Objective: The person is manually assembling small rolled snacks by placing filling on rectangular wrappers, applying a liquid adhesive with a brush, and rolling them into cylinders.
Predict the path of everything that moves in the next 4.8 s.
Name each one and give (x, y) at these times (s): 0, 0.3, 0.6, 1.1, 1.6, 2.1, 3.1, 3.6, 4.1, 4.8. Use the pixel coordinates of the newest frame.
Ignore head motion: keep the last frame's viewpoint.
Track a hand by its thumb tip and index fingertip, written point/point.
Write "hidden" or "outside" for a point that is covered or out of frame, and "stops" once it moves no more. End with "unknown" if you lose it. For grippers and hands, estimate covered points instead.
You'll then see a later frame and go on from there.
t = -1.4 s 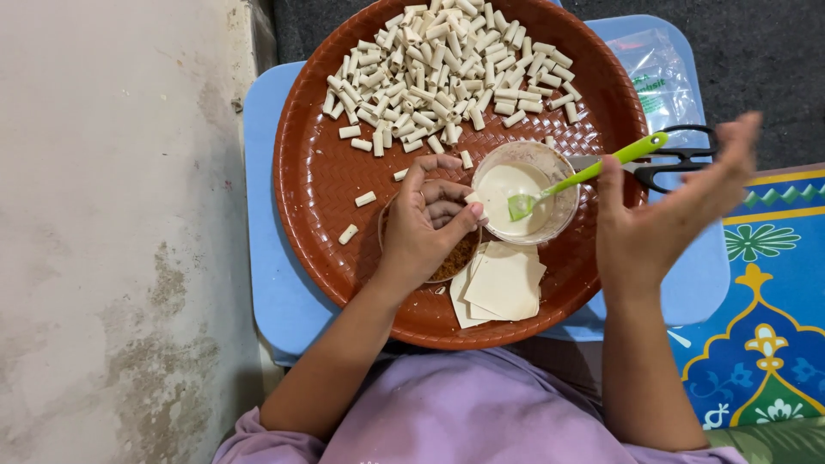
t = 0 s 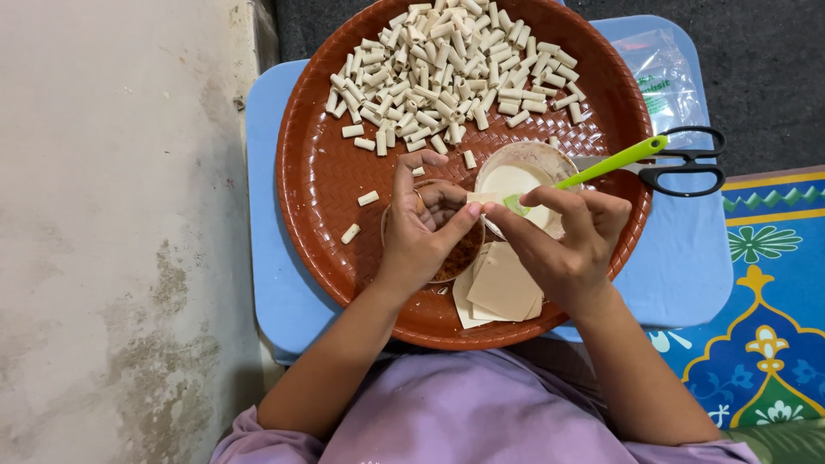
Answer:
small rolled snack: (481, 198) (483, 200) (486, 203) (482, 200) (477, 203) (486, 208) (473, 198) (477, 203) (473, 201) (437, 176)
left hand: (472, 208)/(438, 163) (479, 207)/(440, 157) (487, 212)/(445, 160) (478, 209)/(430, 157) (475, 207)/(431, 160) (482, 215)/(436, 162) (468, 202)/(424, 161) (473, 206)/(429, 163) (473, 206)/(428, 163) (427, 147)/(403, 133)
right hand: (499, 197)/(492, 211) (505, 191)/(492, 205) (500, 197)/(505, 191) (492, 210)/(501, 211) (518, 230)/(482, 204) (518, 226)/(490, 187) (538, 235)/(488, 217) (531, 220)/(492, 177) (529, 212)/(470, 195) (586, 218)/(542, 198)

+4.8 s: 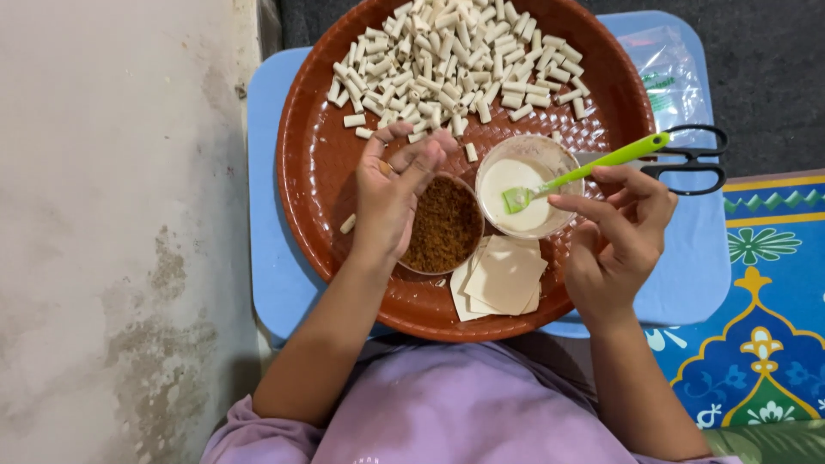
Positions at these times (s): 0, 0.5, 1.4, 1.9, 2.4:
small rolled snack: (442, 171) (415, 152) stops
square pastry wrapper: (504, 276) (506, 271) (487, 242) stops
clear plastic cup of white paste: (528, 186) (528, 186) (506, 158) (487, 150) (487, 150)
green silicone brush: (588, 169) (588, 169) (561, 140) (539, 126) (539, 126)
black-handled scissors: (650, 160) (650, 160) (650, 160) (619, 159) (622, 156)
left hand: (433, 142)/(409, 128) (485, 259)/(491, 235) (464, 231)/(474, 225) (467, 248)/(468, 211) (467, 251)/(472, 206)
right hand: (592, 217)/(548, 195) (541, 273)/(557, 258) (543, 208)/(558, 206) (640, 190)/(621, 157) (662, 160)/(646, 131)

